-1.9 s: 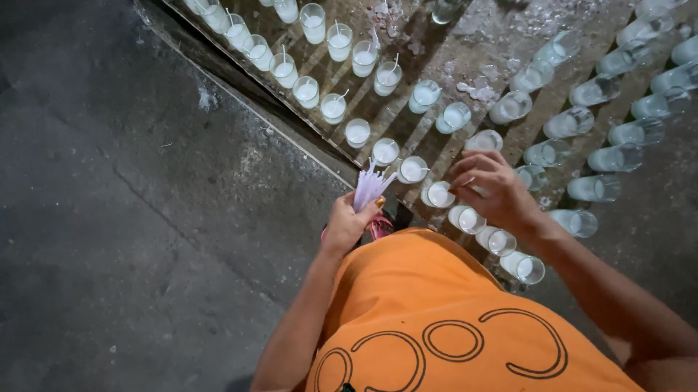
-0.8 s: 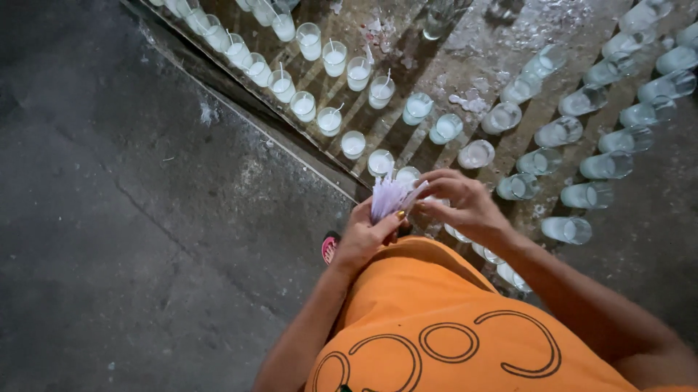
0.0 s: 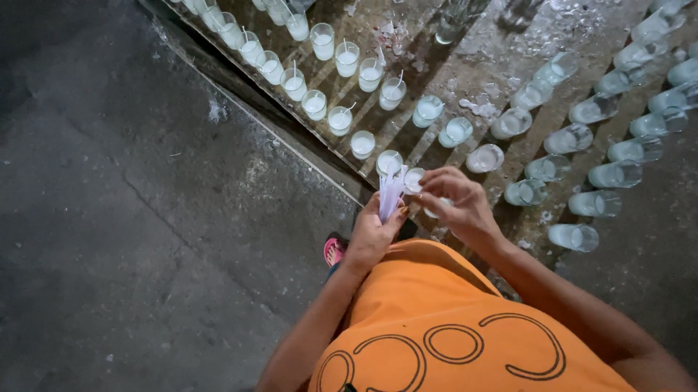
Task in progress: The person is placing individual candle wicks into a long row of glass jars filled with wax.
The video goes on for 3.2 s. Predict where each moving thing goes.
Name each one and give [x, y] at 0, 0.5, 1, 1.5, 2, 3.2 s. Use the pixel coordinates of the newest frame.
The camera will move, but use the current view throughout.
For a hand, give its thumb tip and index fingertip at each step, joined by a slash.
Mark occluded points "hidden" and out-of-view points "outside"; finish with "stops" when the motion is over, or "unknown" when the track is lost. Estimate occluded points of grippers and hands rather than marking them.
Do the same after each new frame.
bundle of white wicks: [390, 196] [389, 195] [396, 196] [375, 194] [381, 191] [374, 192]
single white wick: [408, 192] [410, 193] [427, 192] [506, 154] [492, 155] hidden
left hand: [409, 208]/[403, 204] [406, 220]/[404, 192] [408, 213]/[409, 216] [390, 209]/[390, 209] [396, 207]/[395, 205] [391, 205]/[392, 212]
right hand: [417, 200]/[420, 197] [406, 211]/[407, 209] [430, 196]/[432, 199] [517, 150]/[518, 151] [494, 155]/[497, 156] [480, 119]/[481, 117]

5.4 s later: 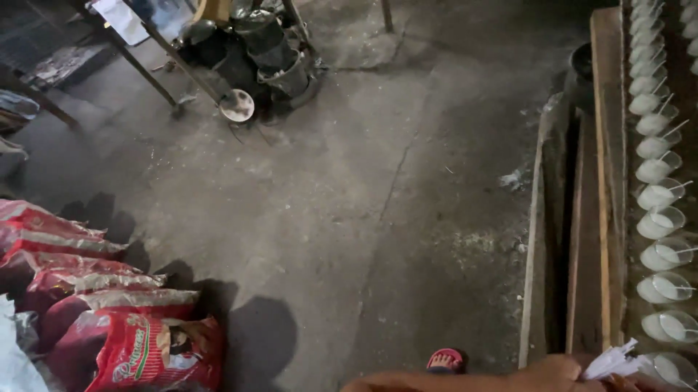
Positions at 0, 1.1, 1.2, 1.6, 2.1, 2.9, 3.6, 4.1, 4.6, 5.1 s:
bundle of white wicks: [609, 364] [592, 346] [592, 344] outside outside outside outside outside outside outside
left hand: [607, 385]/[615, 377] [590, 363]/[598, 356] [588, 363]/[594, 355] outside outside outside outside outside outside outside

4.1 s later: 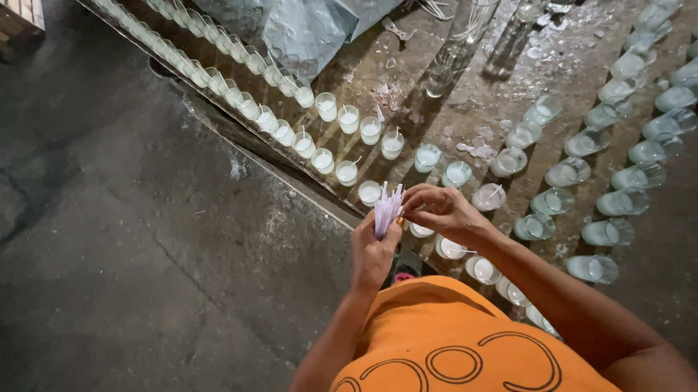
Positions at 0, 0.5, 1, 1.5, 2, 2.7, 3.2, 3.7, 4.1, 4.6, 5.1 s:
bundle of white wicks: [387, 212] [385, 212] [381, 216] [326, 214] [352, 213] [382, 220] [352, 230] [344, 236] [347, 227] [358, 223] [350, 226]
single white wick: [401, 209] [399, 208] [392, 210] [384, 218] [406, 193] [457, 199] [529, 158] [515, 157] stops
left hand: [398, 224]/[397, 217] [398, 223]/[397, 220] [385, 223]/[383, 217] [343, 209]/[350, 212] [385, 220]/[381, 218] [406, 233]/[404, 234] [370, 236]/[369, 253] [362, 242]/[362, 250] [367, 239]/[366, 237] [378, 227]/[380, 231] [372, 234]/[373, 242]
right hand: [405, 216]/[402, 216] [404, 215]/[401, 216] [390, 215]/[391, 215] [403, 206]/[398, 206] [418, 192]/[412, 188] [459, 204]/[450, 196] [545, 151]/[545, 147] [519, 154]/[521, 152] [519, 152]/[528, 137] [375, 222]/[373, 218] [384, 206]/[387, 208]

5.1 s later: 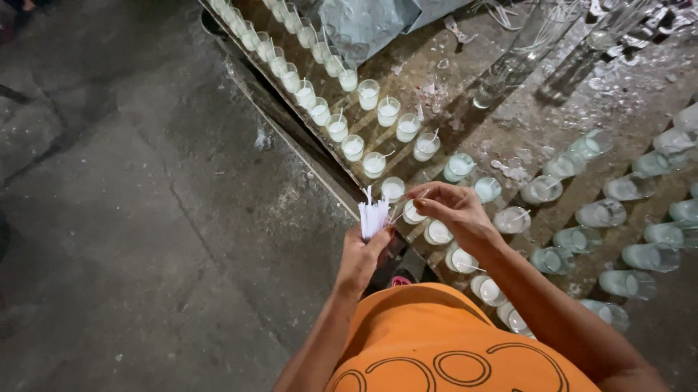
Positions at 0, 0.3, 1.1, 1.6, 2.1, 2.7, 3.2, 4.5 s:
bundle of white wicks: [373, 218] [369, 217] [351, 225] [351, 218] [363, 216] [365, 211] [341, 225] [334, 228]
single white wick: [408, 209] [450, 189] [578, 159] hidden hidden hidden hidden hidden
single white wick: hidden hidden hidden hidden [379, 214] [388, 206] [525, 150] hidden
left hand: [393, 231]/[392, 238] [389, 231]/[390, 229] [370, 231]/[370, 237] [370, 228]/[372, 229] [386, 224]/[386, 236] [386, 224]/[390, 234] [361, 238]/[360, 239] [356, 236]/[358, 235]
right hand: [413, 206]/[415, 208] [466, 187]/[464, 187] [586, 157]/[588, 157] [584, 149]/[593, 142] [384, 219]/[383, 215] [400, 207]/[398, 204] [544, 148]/[546, 146] [600, 135]/[608, 131]

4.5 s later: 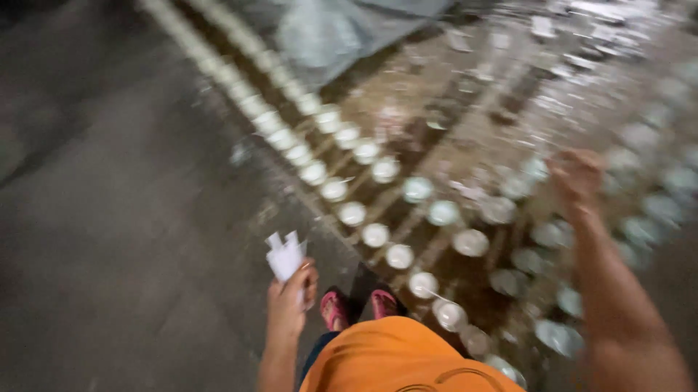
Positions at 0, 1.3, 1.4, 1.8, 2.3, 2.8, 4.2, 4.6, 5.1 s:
bundle of white wicks: [286, 259] [300, 284] [307, 284] [316, 287] [326, 287] [313, 279] [266, 285] [266, 295] [279, 304]
single white wick: hidden [312, 291] [326, 295] [443, 304] [446, 328] [442, 335] stops
single white wick: hidden hidden hidden hidden hidden hidden hidden [278, 288] [292, 294]
left hand: [308, 267]/[311, 265] [311, 297]/[313, 307] [320, 297]/[321, 308] [330, 300]/[332, 308] [341, 303]/[342, 311] [329, 298]/[337, 297] [287, 307]/[297, 297] [282, 305]/[295, 311] [300, 311]/[298, 328]
right hand: [550, 154]/[557, 150] [325, 277]/[325, 271] [353, 276]/[349, 272] [458, 296]/[457, 293] [452, 323]/[451, 322] [446, 329]/[456, 311] [302, 278]/[292, 268] [277, 289]/[278, 284] [289, 302]/[296, 292]

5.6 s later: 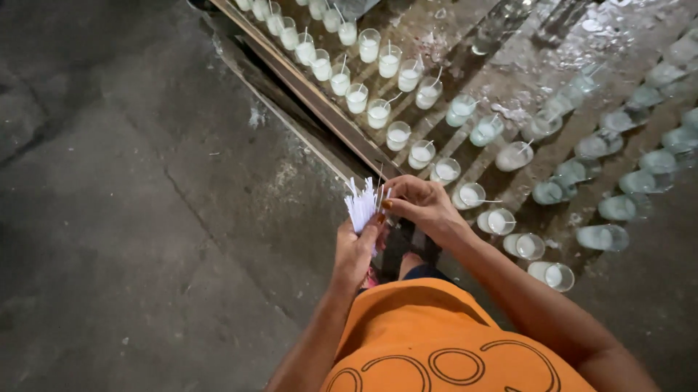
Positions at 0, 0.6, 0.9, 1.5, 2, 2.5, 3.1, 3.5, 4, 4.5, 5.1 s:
bundle of white wicks: [362, 209] [410, 205] [418, 208] [393, 215] [376, 210] [451, 201] [465, 217] [462, 231] [466, 239] [479, 248] [502, 261]
single white wick: [387, 199] [447, 192] [454, 198] [441, 209] [479, 197] [532, 189] [535, 203] [558, 219] [548, 249] hidden hidden
left hand: [378, 221]/[383, 229] [434, 206]/[438, 222] [446, 211]/[448, 225] [416, 209]/[419, 217] [399, 202]/[405, 208] [486, 209]/[479, 209] [499, 226]/[493, 223] [485, 241]/[475, 247] [485, 251]/[483, 252] [502, 259]/[494, 257] [526, 275]/[524, 275]
right hand: [382, 207]/[385, 209] [439, 200]/[443, 199] [457, 198]/[453, 195] [452, 204]/[449, 200] [504, 196]/[499, 191] [527, 192]/[525, 190] [537, 205]/[535, 206] [566, 223]/[564, 221] [548, 249]/[547, 247] [536, 253]/[536, 240] [531, 266]/[530, 265]

